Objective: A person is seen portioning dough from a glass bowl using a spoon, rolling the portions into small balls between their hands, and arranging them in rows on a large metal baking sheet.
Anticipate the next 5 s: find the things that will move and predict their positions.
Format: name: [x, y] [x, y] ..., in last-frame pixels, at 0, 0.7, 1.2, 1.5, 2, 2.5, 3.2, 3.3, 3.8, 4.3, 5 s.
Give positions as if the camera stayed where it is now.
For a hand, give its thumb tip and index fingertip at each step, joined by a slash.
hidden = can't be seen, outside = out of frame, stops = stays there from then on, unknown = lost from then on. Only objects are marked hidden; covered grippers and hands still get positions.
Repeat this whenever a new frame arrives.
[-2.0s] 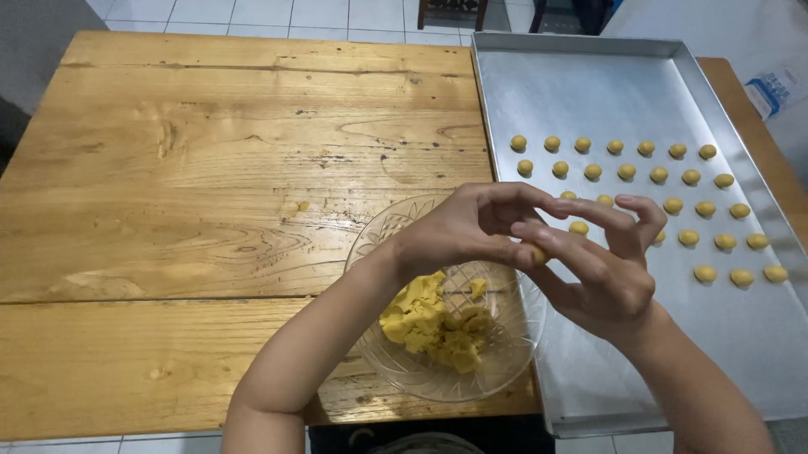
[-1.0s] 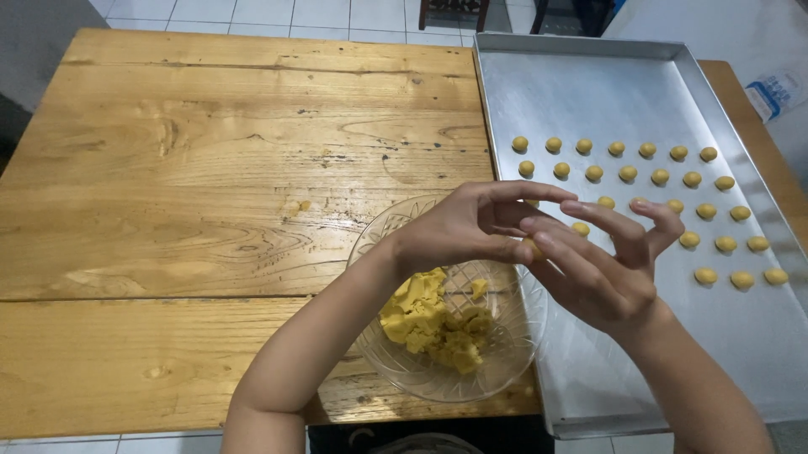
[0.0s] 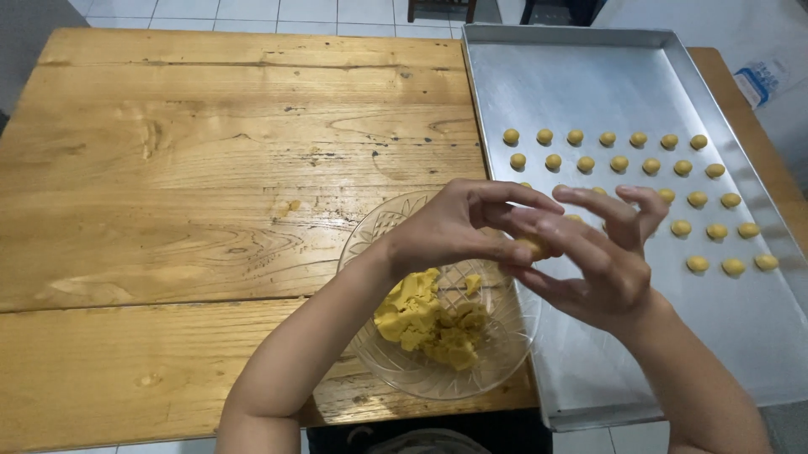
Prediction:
small yellow dough ball: [530, 247] [744, 259] [675, 265] [671, 259] [668, 260] [655, 259] stops
translucent plastic spoon: hidden [429, 244] [429, 244] [429, 244] [429, 244] [413, 233] [417, 241] [417, 238] [417, 232] stops
left hand: [530, 258]/[560, 211] [589, 340]/[624, 223] [583, 335]/[597, 260] [581, 333]/[594, 265] [584, 324]/[598, 261] [414, 266]/[397, 246] [407, 273]/[398, 261] [410, 272]/[401, 257] [407, 256]/[401, 253] stops
right hand: [501, 260]/[540, 230] [730, 286]/[744, 238] [670, 273]/[671, 261] [657, 276]/[674, 250] [673, 272]/[663, 265] [583, 281]/[570, 243] [471, 312]/[450, 298] [466, 307]/[442, 293] [438, 333]/[420, 307] [436, 308]/[427, 297] [482, 287]/[466, 274]

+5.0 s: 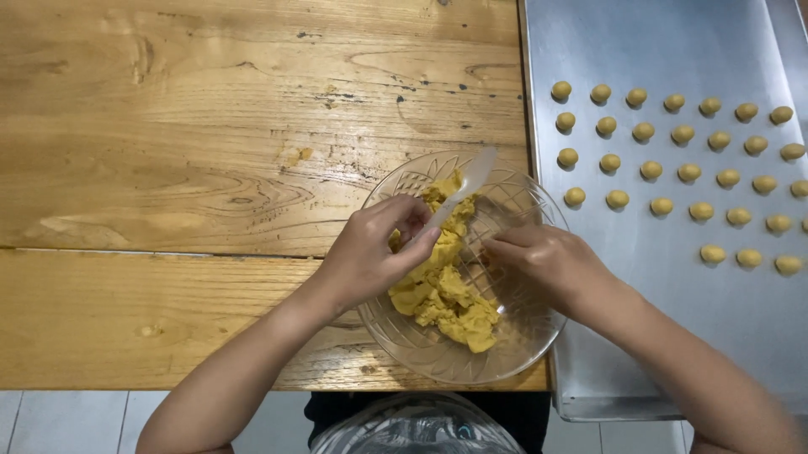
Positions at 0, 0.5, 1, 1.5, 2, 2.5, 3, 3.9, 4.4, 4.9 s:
translucent plastic spoon: [452, 202] [451, 204] [451, 204] [453, 214] [456, 218] [457, 221] stops
left hand: [436, 232]/[429, 228] [435, 235]/[428, 227] [437, 236]/[430, 228] [440, 249]/[431, 230] [442, 251]/[433, 233] stops
right hand: [509, 265]/[493, 250] [500, 269]/[497, 260] [503, 260]/[499, 247] [488, 255]/[464, 244] [496, 260]/[477, 260] [492, 267]/[475, 231] [492, 257]/[483, 246] [491, 249]/[489, 241] [496, 260]/[487, 261] [495, 251]/[493, 243]

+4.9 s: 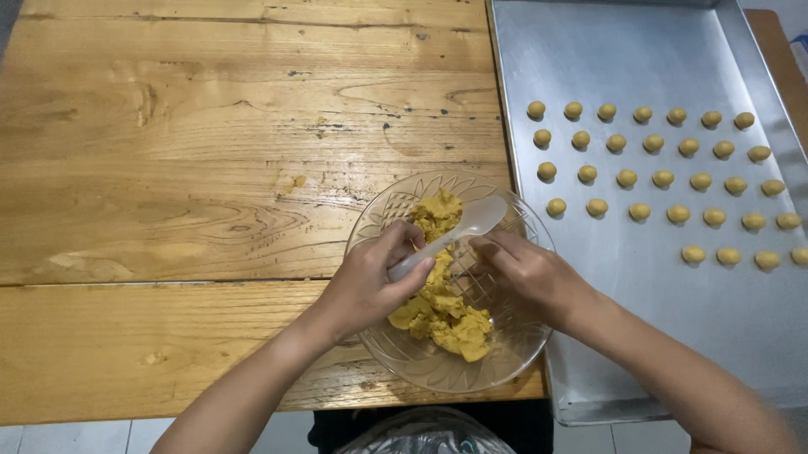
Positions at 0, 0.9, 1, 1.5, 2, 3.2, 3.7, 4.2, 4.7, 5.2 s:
translucent plastic spoon: [444, 240] [446, 239] [445, 239] [442, 237] [452, 249] [459, 271] [467, 278] [464, 268] stops
small yellow dough ball: hidden hidden hidden [497, 254] [516, 241] [509, 251] [506, 260] [502, 247] stops
left hand: [432, 269]/[425, 253] [432, 270]/[427, 255] [430, 268]/[425, 254] [429, 268]/[424, 253] [432, 277]/[439, 256] [441, 296]/[453, 273] [444, 299]/[457, 278] [443, 297]/[452, 272] stops
right hand: [484, 263]/[481, 255] [483, 265]/[490, 264] [480, 261]/[486, 259] [490, 263]/[483, 240] [513, 252]/[500, 215] [497, 264]/[492, 246] [496, 266]/[482, 252] [490, 259]/[486, 230] [501, 254]/[495, 227] [504, 242]/[494, 228]

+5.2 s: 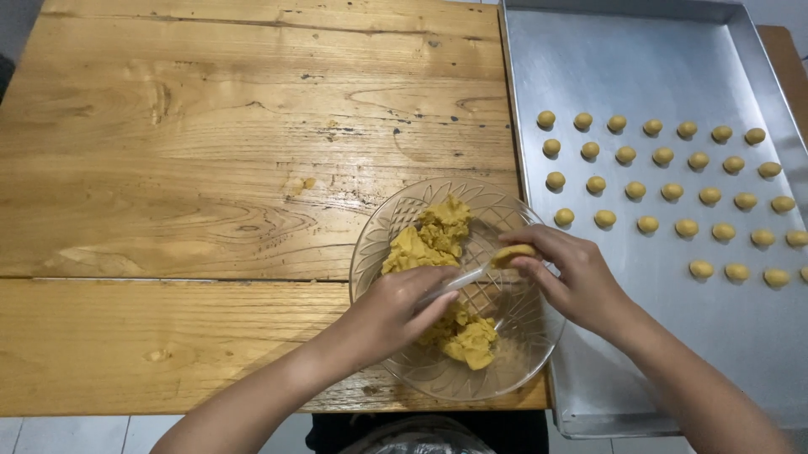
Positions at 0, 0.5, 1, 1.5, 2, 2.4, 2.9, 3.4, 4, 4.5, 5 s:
translucent plastic spoon: [470, 277] [472, 281] [466, 267] [470, 286] [430, 253] [405, 285] stops
small yellow dough ball: [513, 255] [515, 260] [510, 240] [509, 253] [542, 238] hidden hidden hidden hidden hidden hidden
left hand: [447, 305]/[459, 279] [449, 309]/[464, 284] [452, 297]/[461, 272] [455, 316]/[470, 286] [441, 283]/[434, 214] [558, 281]/[561, 152] [532, 231]/[540, 167] [477, 194]/[519, 167] [468, 264]/[541, 181] [406, 210]/[503, 148] [453, 222]/[546, 198]
right hand: [510, 252]/[500, 237] [527, 242]/[519, 248] [548, 228]/[521, 204] [504, 261]/[511, 239] [552, 251]/[543, 231] [517, 268]/[519, 263] [489, 256]/[507, 244] [462, 363]/[487, 252] [473, 348]/[440, 224] [425, 415]/[377, 294] [441, 425]/[375, 306]

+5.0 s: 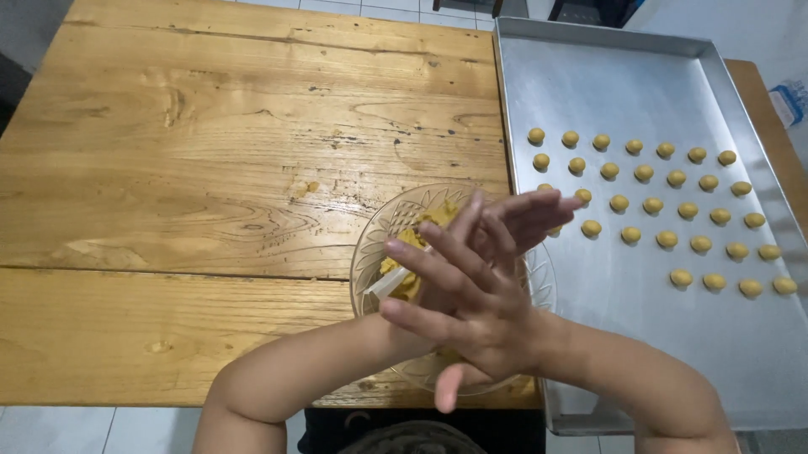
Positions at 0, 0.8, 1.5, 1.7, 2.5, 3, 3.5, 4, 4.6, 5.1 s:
left hand: [458, 220]/[542, 202] [465, 200]/[552, 196] [497, 198]/[552, 172] [496, 198]/[553, 177] [478, 197]/[534, 180] [467, 191]/[534, 172] [482, 204]/[534, 187] [482, 203]/[538, 191] [514, 212]/[540, 197] [491, 188]/[536, 177]
right hand: [446, 401]/[388, 289] [452, 398]/[389, 287] [458, 353]/[417, 228] [470, 331]/[433, 209] unknown

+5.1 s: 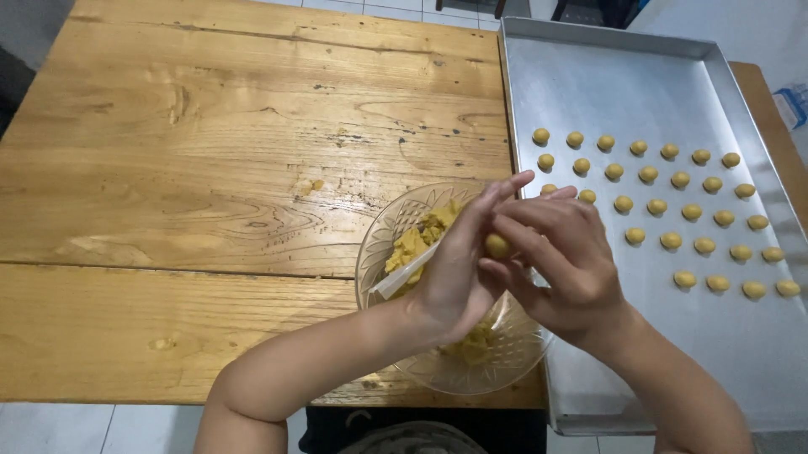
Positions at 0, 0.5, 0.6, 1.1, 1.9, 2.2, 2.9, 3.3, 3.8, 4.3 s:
small yellow dough ball: [497, 245] [564, 240] [552, 237] [552, 246] [548, 252] [547, 250] [547, 262] [542, 256] [753, 229] [655, 277]
left hand: [498, 186]/[541, 176] [561, 245]/[586, 230] [560, 249]/[582, 224] [547, 253]/[566, 215] [543, 251]/[565, 212] [543, 255]/[560, 211] [542, 260]/[571, 214] [544, 264]/[565, 217] [554, 270]/[567, 194] [559, 245]/[570, 210]
right hand: [494, 251]/[496, 224] [537, 249]/[568, 218] [533, 252]/[565, 215] [535, 249]/[548, 220] [532, 255]/[553, 225] [523, 258]/[561, 219] [530, 253]/[540, 240] [541, 285]/[541, 219] [748, 242]/[764, 201] [651, 289]/[660, 268]

